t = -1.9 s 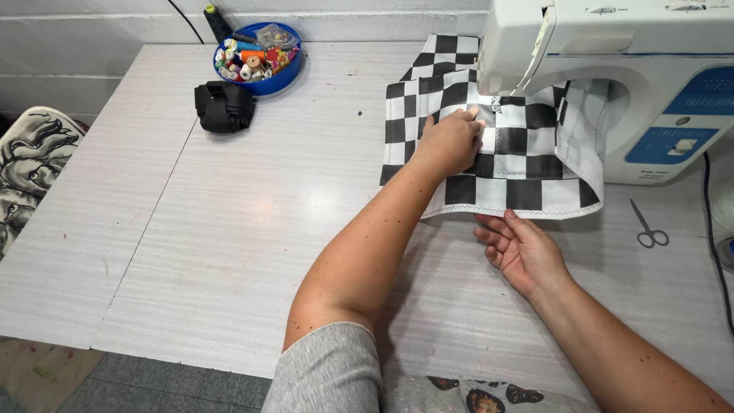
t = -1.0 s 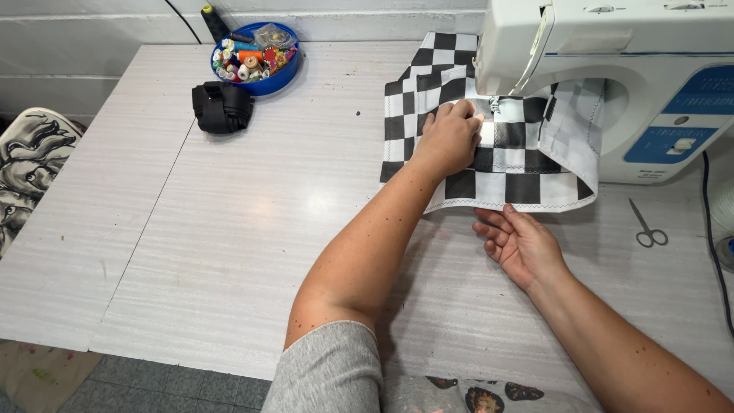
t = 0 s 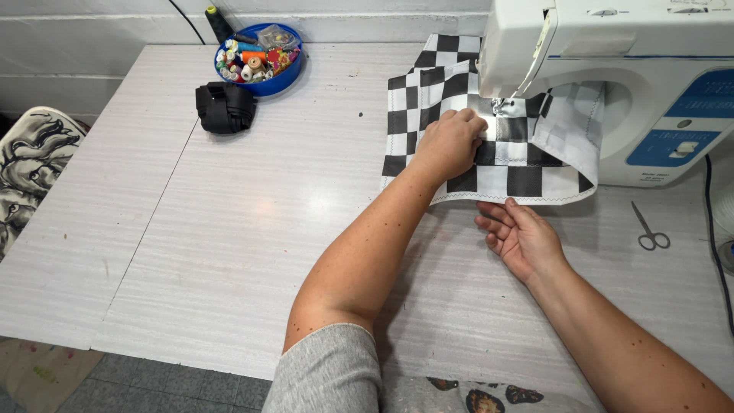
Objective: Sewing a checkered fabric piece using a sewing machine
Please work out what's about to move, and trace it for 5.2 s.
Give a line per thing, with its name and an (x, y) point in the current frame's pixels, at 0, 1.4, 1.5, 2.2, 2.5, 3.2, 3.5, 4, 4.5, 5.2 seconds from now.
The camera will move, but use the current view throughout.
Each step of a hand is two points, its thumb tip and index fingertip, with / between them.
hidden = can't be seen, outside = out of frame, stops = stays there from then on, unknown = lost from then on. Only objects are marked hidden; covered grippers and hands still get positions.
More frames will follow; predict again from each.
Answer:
black and white checkered fabric: (491, 130) (490, 123) (489, 123) (489, 118) (488, 117) (486, 115) (483, 113) (482, 111) (481, 109) (477, 106)
right hand: (508, 198)/(501, 206) (508, 189)/(498, 194) (508, 189)/(498, 194) (508, 184)/(495, 186) (500, 187)/(483, 194) (504, 171)/(515, 142) (506, 166)/(516, 139) (507, 160)/(516, 135) (508, 159)/(517, 132) (509, 152)/(516, 128)

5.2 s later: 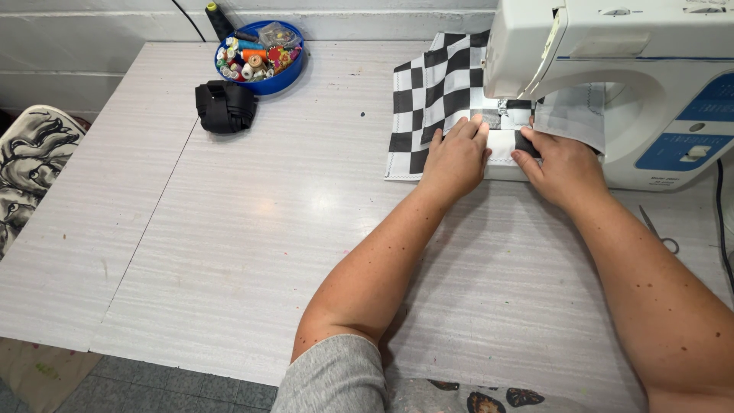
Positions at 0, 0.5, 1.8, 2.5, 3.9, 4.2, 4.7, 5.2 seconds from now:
left hand: (487, 150)/(485, 125) (506, 152)/(485, 123) (490, 138)/(484, 114) (490, 133)/(483, 110) (468, 47)/(469, 64) outside/(524, 20) outside/(516, 45) (516, 4)/(508, 22)
right hand: (516, 154)/(524, 129) (518, 149)/(525, 126) (521, 139)/(523, 119) (522, 135)/(523, 115) (542, 109)/(537, 106) (519, 150)/(514, 135) (524, 147)/(517, 131) (527, 145)/(517, 131)

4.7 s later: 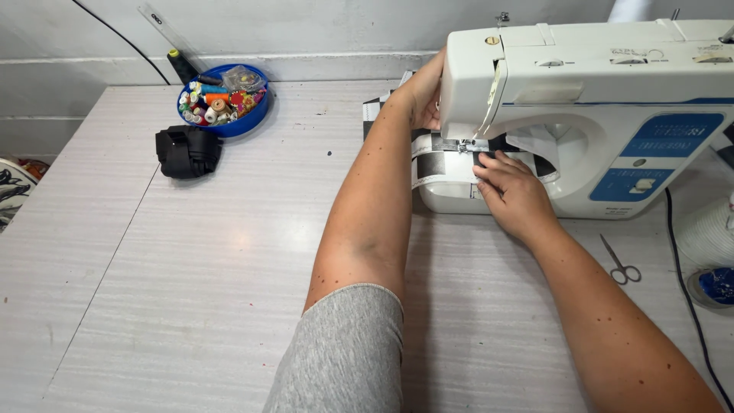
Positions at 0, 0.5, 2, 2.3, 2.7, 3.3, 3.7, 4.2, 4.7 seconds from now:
black and white checkered fabric: (442, 146) (444, 144) (413, 180) (413, 179) (418, 179) (428, 185) (427, 187) (419, 185) (418, 188)
left hand: (453, 42)/(462, 90) (460, 52)/(454, 68) (438, 300)/(416, 266) (429, 291)/(410, 266) (431, 214)/(420, 203) (429, 20)/(473, 67) (434, 29)/(476, 68) (406, 71)/(408, 80) (485, 274)/(471, 231)
right hand: (480, 183)/(473, 168) (483, 182)/(474, 168) (496, 135)/(505, 142) (498, 222)/(506, 212) (485, 241)/(481, 233) (488, 250)/(481, 239) (486, 251)/(479, 239) (484, 250)/(478, 239) (519, 231)/(483, 225)

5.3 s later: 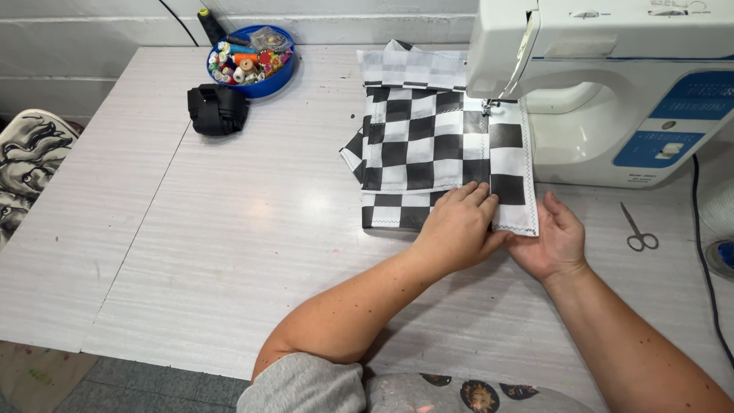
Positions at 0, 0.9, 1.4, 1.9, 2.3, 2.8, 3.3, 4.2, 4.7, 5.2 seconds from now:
black and white checkered fabric: (445, 143) (445, 143) (444, 142) (444, 142) (444, 141) (443, 138) (442, 135) (442, 131) (440, 126) (440, 124)
left hand: (507, 234)/(495, 196) (498, 236)/(488, 213) (497, 235)/(488, 213) (495, 235)/(486, 213) (495, 236)/(486, 212) (494, 237)/(485, 210) (493, 238)/(482, 209) (503, 235)/(481, 205) (507, 230)/(489, 178) (504, 229)/(488, 177)
right hand: (543, 186)/(510, 179) (542, 194)/(507, 179) (540, 194)/(504, 179) (540, 193)/(504, 178) (540, 192)/(505, 177) (541, 193)/(507, 173) (539, 190)/(507, 172) (534, 185)/(500, 172) (533, 184)/(496, 174) (523, 182)/(489, 192)

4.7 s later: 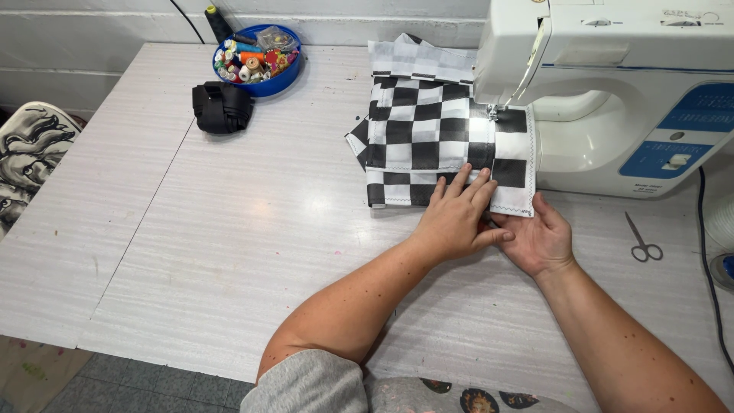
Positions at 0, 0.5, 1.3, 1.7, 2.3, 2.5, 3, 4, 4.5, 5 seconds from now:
black and white checkered fabric: (447, 130) (447, 127) (445, 128) (445, 127) (446, 127) (446, 126) (446, 123) (445, 118) stops
left hand: (512, 236)/(494, 183) (508, 235)/(494, 182) (509, 229)/(492, 185) (512, 227)/(492, 185) (513, 226)/(494, 184) (513, 224)/(493, 183) (513, 221)/(493, 180) (517, 210)/(496, 170) (509, 203)/(494, 166) (510, 194)/(490, 152)
right hand: (540, 190)/(502, 180) (529, 188)/(494, 197) (526, 198)/(522, 196) (524, 199)/(520, 195) (525, 200)/(521, 195) (526, 200)/(521, 196) (526, 200)/(520, 193) (533, 186)/(530, 172) (508, 158)/(502, 146) (506, 160)/(496, 144)

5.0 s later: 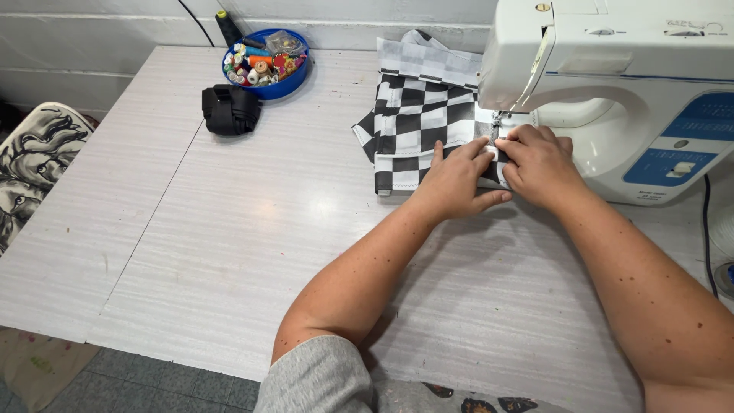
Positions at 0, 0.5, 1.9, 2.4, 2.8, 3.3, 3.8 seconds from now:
left hand: (511, 198)/(492, 156) (512, 199)/(492, 150) (502, 178)/(492, 141) (502, 175)/(492, 140) (503, 174)/(492, 137) (504, 170)/(492, 134) (505, 166)/(493, 131)
right hand: (509, 163)/(498, 147) (508, 161)/(498, 144) (504, 165)/(505, 145) (507, 165)/(507, 145) (507, 169)/(509, 145) (510, 171)/(516, 144) (513, 173)/(521, 145)

